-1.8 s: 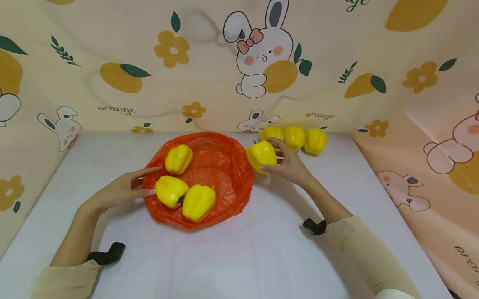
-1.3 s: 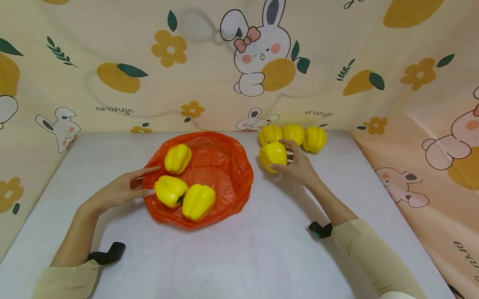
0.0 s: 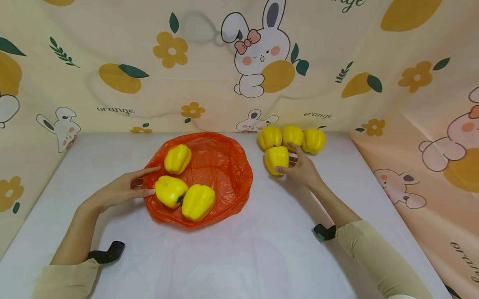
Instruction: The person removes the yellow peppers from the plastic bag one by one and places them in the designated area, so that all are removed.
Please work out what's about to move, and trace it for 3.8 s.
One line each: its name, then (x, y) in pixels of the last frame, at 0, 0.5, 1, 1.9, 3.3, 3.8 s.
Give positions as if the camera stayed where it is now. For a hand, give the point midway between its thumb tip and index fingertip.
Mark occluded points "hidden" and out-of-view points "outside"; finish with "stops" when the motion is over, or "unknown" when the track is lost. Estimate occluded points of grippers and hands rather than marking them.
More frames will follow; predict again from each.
right hand: (286, 155) (284, 151) (266, 158) (231, 178) (202, 196) (204, 199)

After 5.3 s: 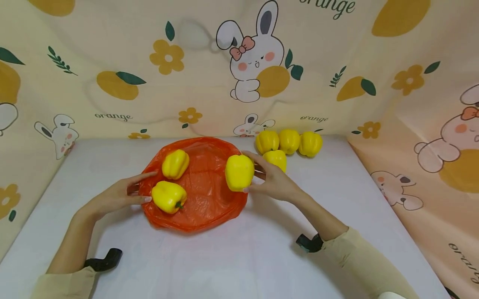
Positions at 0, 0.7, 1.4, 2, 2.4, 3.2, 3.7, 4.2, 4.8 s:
yellow bell pepper: (239, 173) (264, 161) (290, 157) (299, 154) (299, 160) (295, 163) stops
right hand: (247, 169) (272, 160) (299, 155) (309, 154) (308, 159) (304, 161) (306, 155) (289, 148) (264, 148)

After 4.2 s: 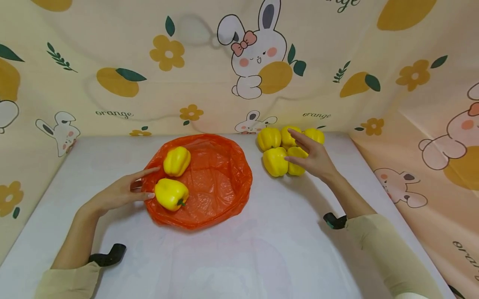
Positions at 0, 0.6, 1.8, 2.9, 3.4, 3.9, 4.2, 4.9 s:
yellow bell pepper: (177, 161) (177, 161) (177, 161) (177, 160) (182, 160) (193, 162) (199, 158) (220, 149)
right hand: (291, 145) (266, 145) (204, 157) (185, 157) (188, 157) (198, 157) (204, 155) (227, 144)

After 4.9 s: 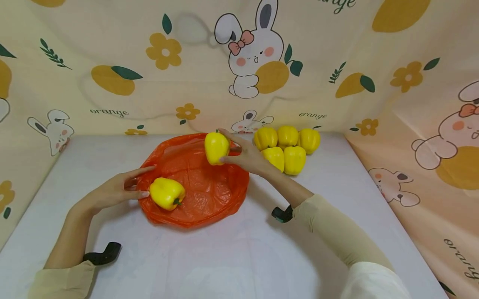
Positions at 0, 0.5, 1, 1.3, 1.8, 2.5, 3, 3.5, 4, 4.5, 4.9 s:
yellow bell pepper: (217, 148) (241, 145) (264, 145) (279, 142) (303, 144) (319, 151) (319, 161) (315, 163) stops
right hand: (223, 143) (248, 141) (272, 141) (288, 141) (312, 141) (329, 147) (328, 157) (327, 159) (329, 157) (320, 152) (303, 153)

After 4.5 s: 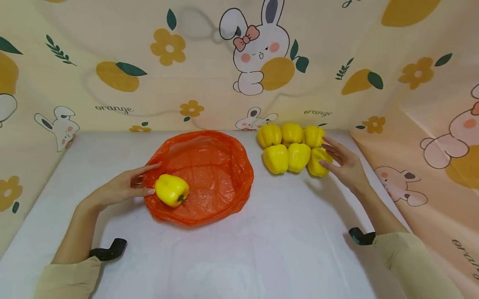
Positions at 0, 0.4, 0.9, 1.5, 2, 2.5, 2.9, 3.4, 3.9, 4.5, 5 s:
yellow bell pepper: (172, 190) (172, 190) (172, 190) (172, 190) (172, 190) (172, 190) (171, 190) (170, 189) (177, 186) (200, 175) (219, 174)
right hand: (326, 150) (308, 151) (275, 151) (240, 154) (210, 166) (184, 179) (172, 187) (169, 187) (177, 185) (202, 173) (224, 170)

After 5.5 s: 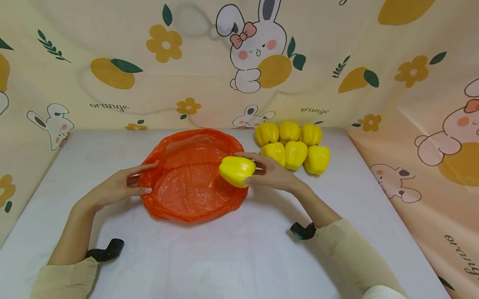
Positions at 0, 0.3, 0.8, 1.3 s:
yellow bell pepper: (237, 171) (251, 172) (270, 176) (284, 178)
right hand: (245, 167) (261, 168) (282, 174) (295, 177)

